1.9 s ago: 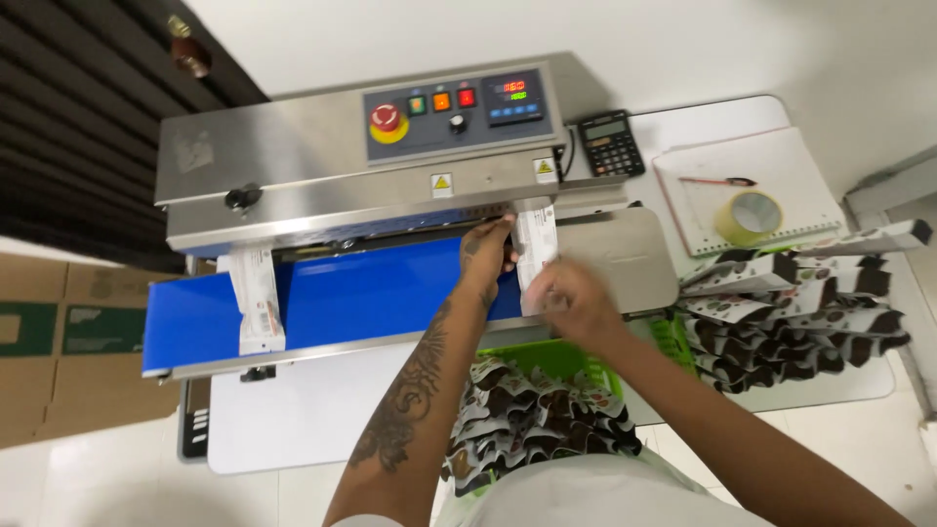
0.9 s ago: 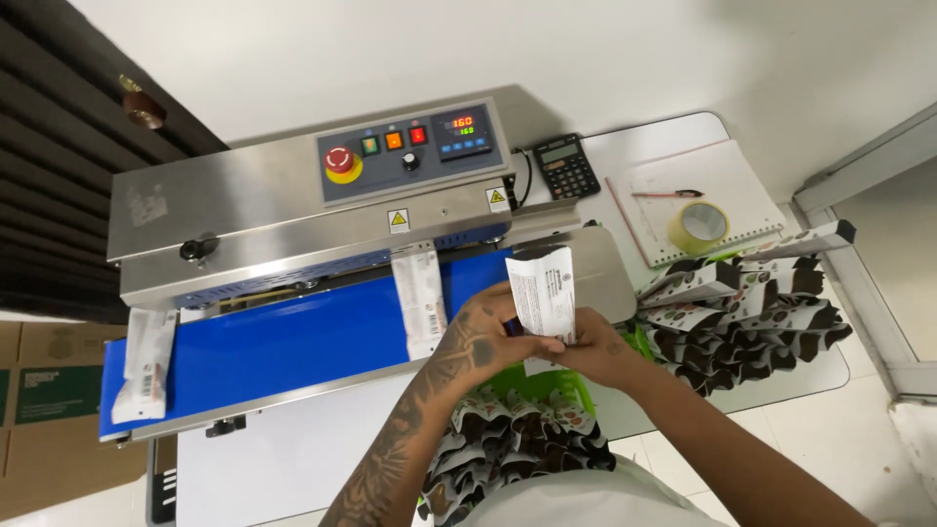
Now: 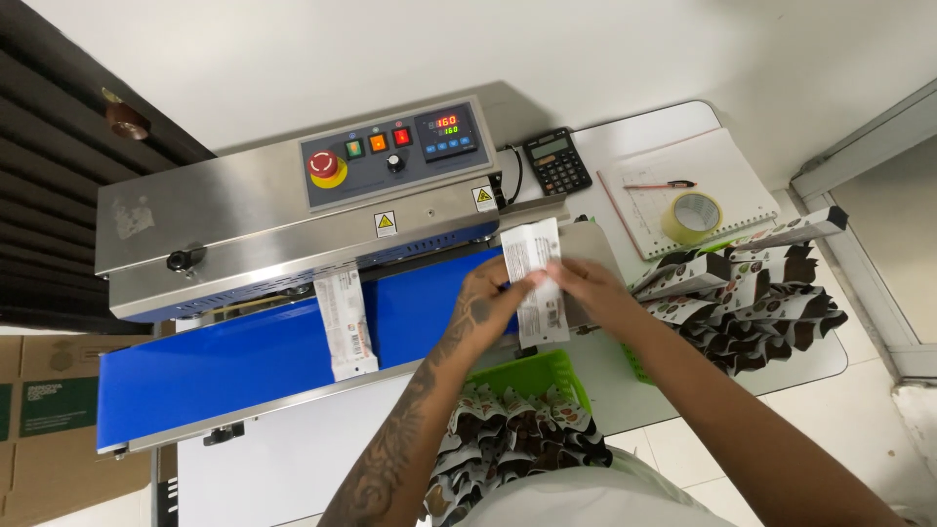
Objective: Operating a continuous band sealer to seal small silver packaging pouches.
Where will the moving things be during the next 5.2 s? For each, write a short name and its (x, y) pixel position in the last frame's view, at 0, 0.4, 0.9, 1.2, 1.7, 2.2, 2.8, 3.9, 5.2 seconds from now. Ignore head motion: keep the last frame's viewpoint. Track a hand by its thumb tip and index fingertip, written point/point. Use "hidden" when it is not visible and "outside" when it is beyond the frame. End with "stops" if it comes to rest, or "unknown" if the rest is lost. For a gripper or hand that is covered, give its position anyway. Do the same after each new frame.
silver-white pouch: (536, 283) (535, 279) (532, 275) (534, 276) (535, 277) (512, 277) (90, 418) stops
left hand: (552, 279)/(548, 273) (528, 247)/(526, 255) (521, 244)/(521, 250) (523, 246)/(519, 251) (519, 247)/(517, 251) (489, 236)/(486, 242) (419, 289)/(419, 287) (572, 349)/(544, 329) (503, 233)/(499, 242)
right hand: (554, 265)/(536, 271) (543, 238)/(546, 243) (537, 234)/(539, 239) (535, 239)/(537, 244) (541, 235)/(542, 237) (520, 230)/(523, 230) (463, 421)/(451, 407) (522, 362)/(527, 365) (531, 231)/(534, 233)

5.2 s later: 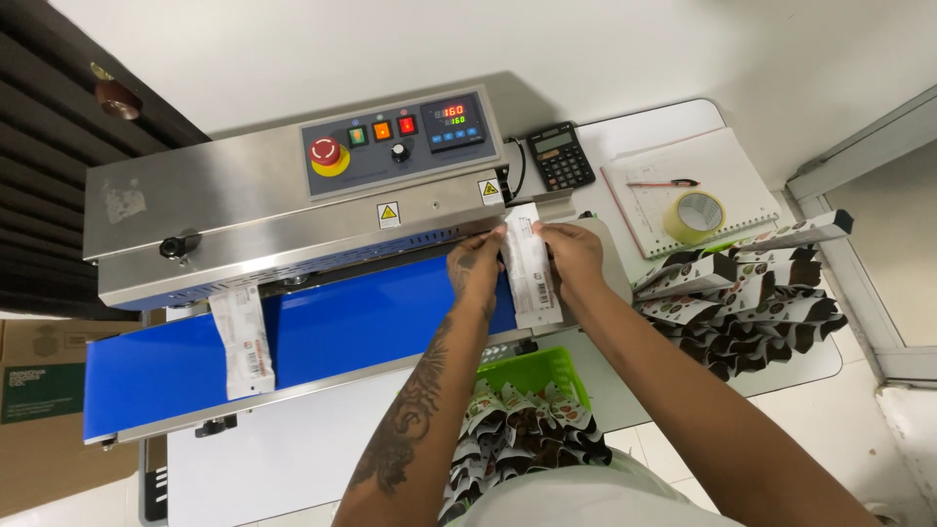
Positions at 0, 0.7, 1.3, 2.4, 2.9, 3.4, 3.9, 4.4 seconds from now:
silver-white pouch: (530, 266) (222, 388) stops
silver-white pouch: hidden hidden (428, 392) (565, 348) (554, 368) (549, 304) (538, 265) (485, 285)
left hand: (505, 228)/(500, 237) (412, 296)/(413, 293) (477, 323)/(463, 326) (588, 360)/(550, 311) (565, 320)/(538, 310) (538, 265)/(529, 267) (508, 230)/(502, 236) (464, 244)/(463, 247)
right hand: (534, 227)/(536, 229) (423, 421)/(430, 414) (488, 371)/(476, 352) (536, 364)/(541, 365) (528, 351)/(537, 361) (551, 260)/(549, 269) (540, 223)/(540, 225) (525, 255)/(528, 253)

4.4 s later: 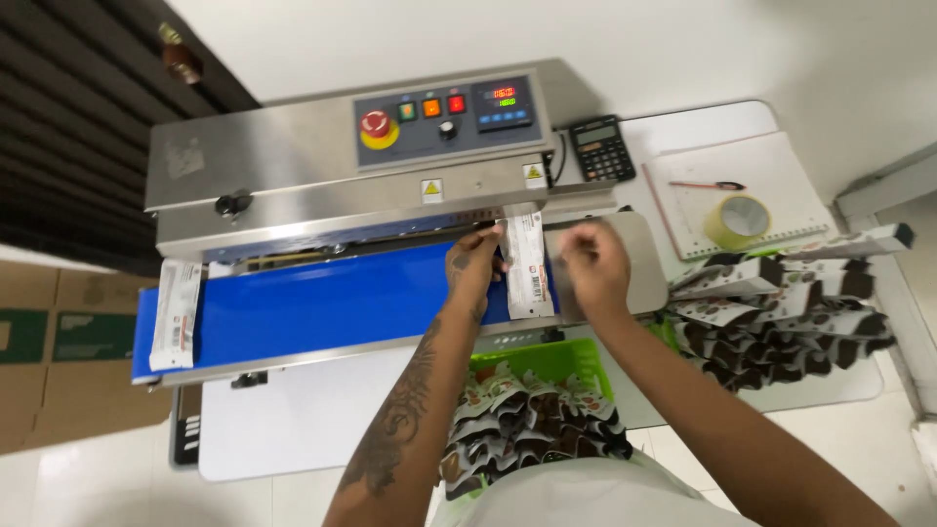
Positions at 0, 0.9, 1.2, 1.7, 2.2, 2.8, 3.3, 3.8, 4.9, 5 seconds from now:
silver-white pouch: (527, 265) (406, 288) (406, 288) (406, 288) (406, 288) (406, 288) (406, 288) (406, 288) hidden hidden
silver-white pouch: hidden (434, 375) (513, 348) (683, 288) (601, 249) (538, 258) (394, 247) stops
silver-white pouch: hidden hidden hidden hidden hidden hidden hidden (553, 293) (578, 271) (577, 266)
left hand: (500, 229)/(498, 232) (479, 360)/(470, 335) (548, 337)/(521, 300) (578, 300)/(576, 299) (559, 227)/(557, 234) (509, 223)/(506, 228) (510, 358)/(505, 332) (569, 326)/(567, 299) (569, 257)/(560, 275) (568, 238)/(561, 243)
right hand: (562, 244)/(565, 242) (471, 373)/(469, 330) (516, 363)/(526, 360) (560, 327)/(574, 340) (580, 221)/(582, 223) (574, 227)/(573, 227) (510, 367)/(511, 364) (549, 342)/(544, 307) (584, 244)/(581, 249) (582, 231)/(582, 237)

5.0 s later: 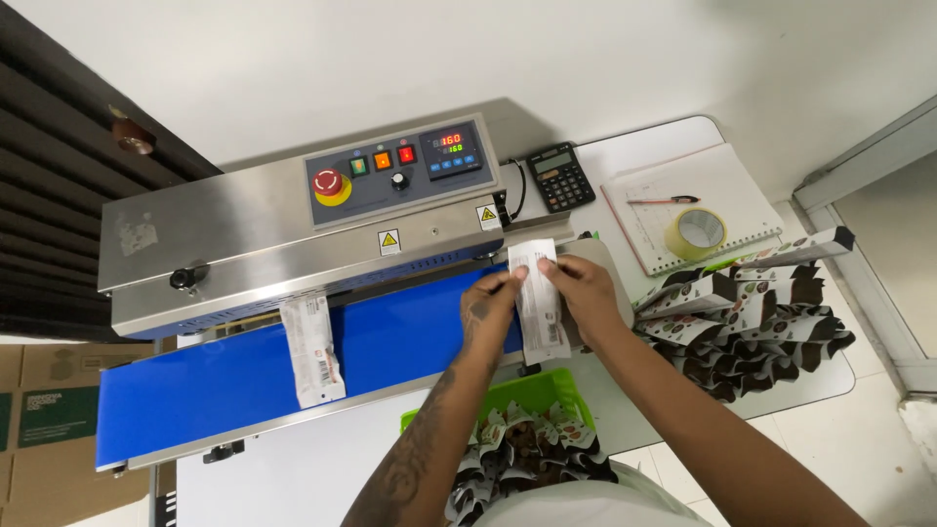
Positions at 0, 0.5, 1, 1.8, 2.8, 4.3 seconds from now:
silver-white pouch: (539, 300) (516, 292) (466, 321) (103, 445) stops
silver-white pouch: hidden hidden hidden (513, 395) (557, 372) (496, 311)
left hand: (529, 271)/(524, 275) (493, 256)/(488, 261) (443, 294)/(440, 287) (573, 373)/(544, 335) (547, 343)/(536, 322) (470, 260)/(471, 266)
right hand: (543, 262)/(545, 267) (519, 248)/(524, 249) (509, 426)/(501, 407) (534, 404)/(523, 371) (536, 351)/(542, 369) (530, 258)/(533, 256)

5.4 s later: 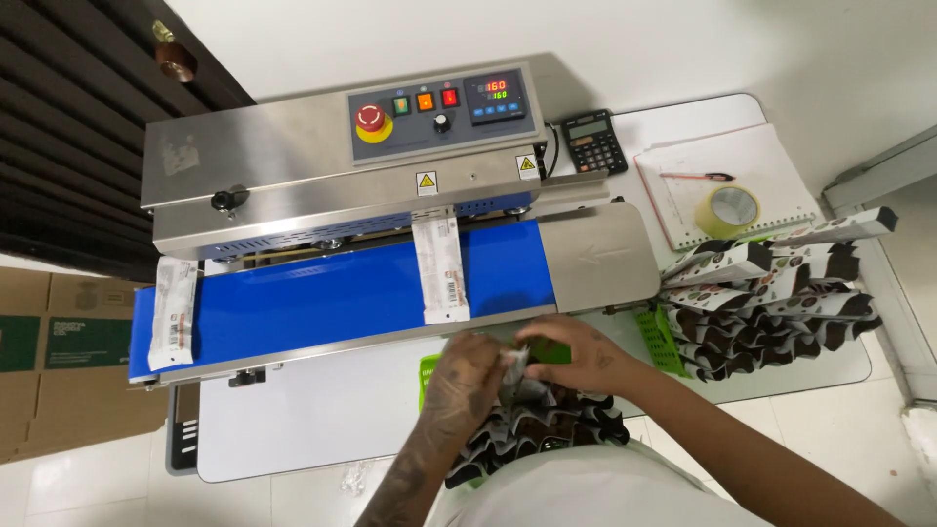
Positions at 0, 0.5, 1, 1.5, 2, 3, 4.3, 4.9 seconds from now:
silver-white pouch: (512, 369) (559, 295) (617, 284) (631, 250) (623, 235) (573, 248) (442, 251) (442, 251)
silver-white pouch: hidden hidden hidden hidden hidden hidden (525, 347) (541, 298)
left hand: (508, 356)/(505, 368) (563, 299)/(544, 283) (592, 316)/(559, 287) (599, 324)/(573, 282) (586, 283)/(565, 277) (552, 221)/(548, 228) (530, 380)/(522, 305) (612, 310)/(567, 301)
right hand: (525, 373)/(514, 340) (529, 336)/(517, 305) (546, 353)/(546, 344) (550, 338)/(548, 339) (552, 303)/(565, 330) (570, 216)/(568, 223) (539, 358)/(548, 353) (547, 345)/(539, 322)

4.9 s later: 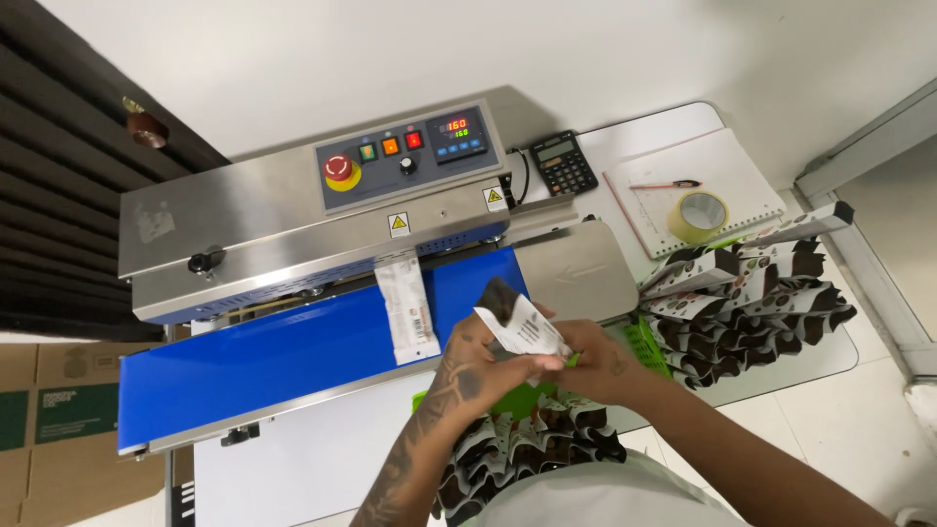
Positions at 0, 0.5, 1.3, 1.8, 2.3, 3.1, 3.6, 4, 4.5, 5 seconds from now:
silver-white pouch: (521, 325) (528, 322) (520, 329) (541, 332) (536, 322) (539, 269) (503, 281) (464, 287) stops
left hand: (587, 334)/(546, 326) (571, 366)/(532, 325) (589, 390)/(532, 323) (569, 382)/(568, 354) (547, 337)/(548, 312) (516, 232)/(511, 236) (473, 241)/(471, 248) (517, 350)/(511, 334) (578, 360)/(538, 320) (577, 380)/(550, 323)
right hand: (533, 370)/(524, 348) (535, 377)/(540, 369) (548, 389)/(536, 389) (546, 399)/(533, 377) (543, 368)/(530, 363) (544, 231)/(545, 232) (523, 273)/(528, 271) (536, 391)/(539, 387) (555, 398)/(528, 352) (546, 370)/(531, 361)

